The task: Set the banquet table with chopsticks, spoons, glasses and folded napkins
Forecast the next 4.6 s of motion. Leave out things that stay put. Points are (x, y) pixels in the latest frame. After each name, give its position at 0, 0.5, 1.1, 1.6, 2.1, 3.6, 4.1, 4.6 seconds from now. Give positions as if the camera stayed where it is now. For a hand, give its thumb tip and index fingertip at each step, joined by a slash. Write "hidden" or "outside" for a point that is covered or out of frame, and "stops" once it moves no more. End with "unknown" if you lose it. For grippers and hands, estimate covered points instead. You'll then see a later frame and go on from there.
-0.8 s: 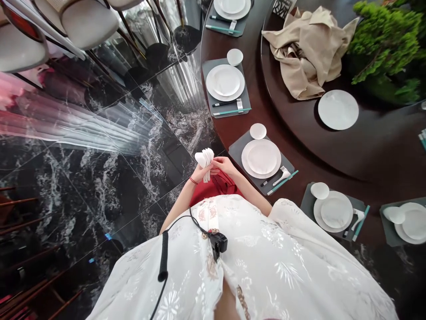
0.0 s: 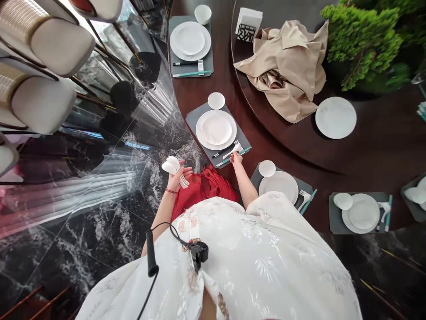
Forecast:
bunch of white ceramic spoons: (174, 168) (180, 136) (130, 93) (121, 42) outside outside outside outside
white ceramic spoon: hidden hidden (136, 84) (192, 67) (196, 71) (191, 55) stops
left hand: (185, 166)/(184, 161) (188, 137)/(192, 135) (133, 95)/(148, 97) (126, 40)/(139, 52) outside/(147, 14) outside outside outside
right hand: (233, 152)/(233, 153) (231, 152)/(231, 151) (127, 85)/(137, 95) (190, 70)/(188, 70) (195, 74)/(192, 72) outside outside outside

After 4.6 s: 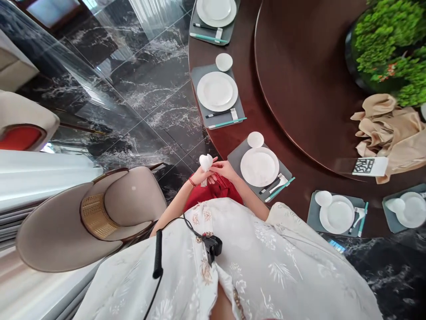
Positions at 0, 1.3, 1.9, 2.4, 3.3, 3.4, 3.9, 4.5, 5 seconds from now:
bunch of white ceramic spoons: (206, 164) (185, 66) (163, 16) outside outside outside outside outside outside
white ceramic spoon: hidden (229, 119) (227, 110) stops
white ceramic spoon: hidden hidden hidden hidden (211, 42) (211, 42) (212, 21) stops
left hand: (218, 171)/(217, 159) (192, 67)/(199, 78) (164, 16)/(177, 29) outside/(186, 6) outside outside outside outside outside
right hand: (209, 167)/(209, 168) (229, 125)/(227, 125) outside/(158, 14) unknown

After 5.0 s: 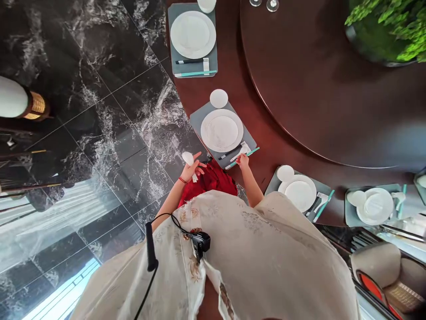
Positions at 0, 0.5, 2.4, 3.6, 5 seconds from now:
bunch of white ceramic spoons: (189, 161) (189, 135) hidden hidden hidden
white ceramic spoon: hidden hidden (164, 65) (201, 69) (201, 69)
white ceramic spoon: hidden hidden (160, 75) outside outside
left hand: (201, 159)/(200, 153) (195, 138)/(202, 137) (168, 86)/(178, 81) outside outside
right hand: (240, 153)/(240, 156) (227, 145)/(229, 144) (164, 72)/(169, 83) (202, 76)/(203, 80) outside

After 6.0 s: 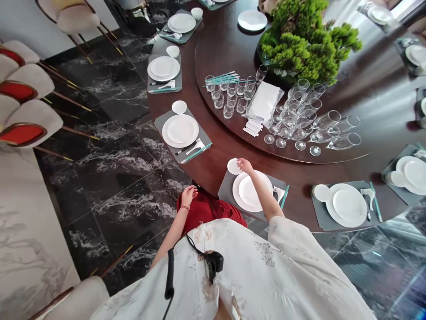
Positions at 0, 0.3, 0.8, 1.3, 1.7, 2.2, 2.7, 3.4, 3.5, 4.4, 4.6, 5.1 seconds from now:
bunch of slim white packets: (253, 127) (253, 127) (250, 130) (227, 126) (215, 130) (201, 149) (197, 154) (188, 171) (186, 174) (192, 195) (191, 200) (185, 200)
plastic bag of wet wipes: (264, 102) (264, 102) (264, 102) (264, 102) (264, 102) (261, 107) (245, 126) (206, 170) (200, 181) (200, 185) stops
right hand: (238, 164)/(237, 162) (245, 142)/(247, 135) (249, 141)/(252, 135) (224, 140)/(228, 133) (254, 123)/(251, 128) (254, 133)/(251, 133) (240, 145)/(236, 151) (219, 158)/(221, 169) (208, 170)/(211, 180) (203, 196)/(200, 197) (202, 198)/(199, 199) (194, 203)/(192, 203)

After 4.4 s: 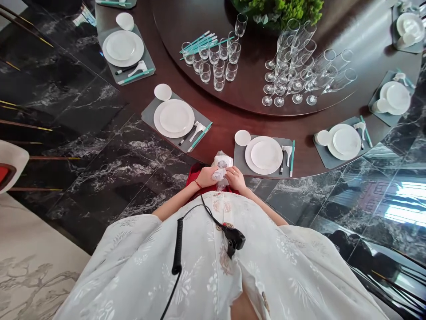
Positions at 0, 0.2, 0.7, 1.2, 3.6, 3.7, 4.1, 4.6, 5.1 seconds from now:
bunch of slim white packets: (219, 175) (220, 179) (214, 183) (214, 176) (212, 165) (213, 164) (216, 168) (221, 175) (221, 180)
plastic bag of wet wipes: (223, 164) (223, 163) (220, 163) (219, 159) (237, 164) (237, 163) (239, 165) (237, 172) (232, 174)
left hand: (220, 177)/(220, 175) (217, 180)/(220, 177) (212, 188)/(213, 183) (213, 187)/(211, 181) (222, 168)/(215, 169) (223, 167)/(216, 169) (225, 170)/(220, 172) (232, 180)/(225, 181) (231, 186)/(225, 186)
right hand: (225, 173)/(222, 176) (225, 176)/(222, 178) (219, 183)/(217, 184) (218, 181)/(231, 178) (283, 173)/(281, 173) (282, 174)/(281, 174) (283, 171)/(283, 171) (248, 167)/(245, 166) (229, 185)/(234, 187)

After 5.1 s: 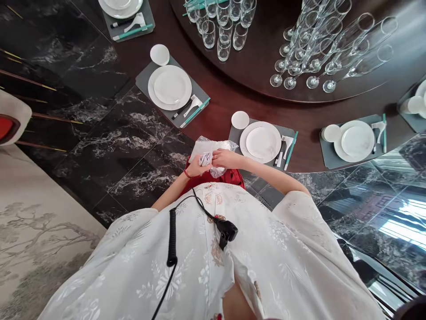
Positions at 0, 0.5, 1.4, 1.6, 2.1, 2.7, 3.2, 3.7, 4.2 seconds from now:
bunch of slim white packets: (205, 159) (192, 166) (170, 166) (159, 162) (123, 157) (105, 153) (92, 129) (75, 104) (76, 99)
plastic bag of wet wipes: (213, 151) (207, 158) (185, 156) (174, 153) (126, 145) (116, 140) (112, 116) (98, 92) (99, 86)
wet wipe packet: hidden (240, 138) (232, 149) (232, 145) (232, 145) (232, 145) (232, 145) (232, 145) hidden
slim white packet: hidden hidden hidden hidden hidden hidden (183, 118) (165, 112) hidden
left hand: (214, 167)/(208, 166) (201, 171)/(197, 172) (182, 166)/(178, 170) (171, 162)/(168, 165) (128, 157)/(134, 157) (110, 152)/(117, 154) (99, 128)/(105, 131) (84, 102)/(90, 109) (86, 99)/(88, 104)
right hand: (213, 165)/(218, 169) (245, 124)/(244, 127) (223, 141)/(223, 132) (181, 144)/(179, 142) (111, 147)/(119, 146) (111, 140)/(117, 144) (191, 115)/(192, 115) (154, 87)/(156, 88) (105, 106)/(111, 111)

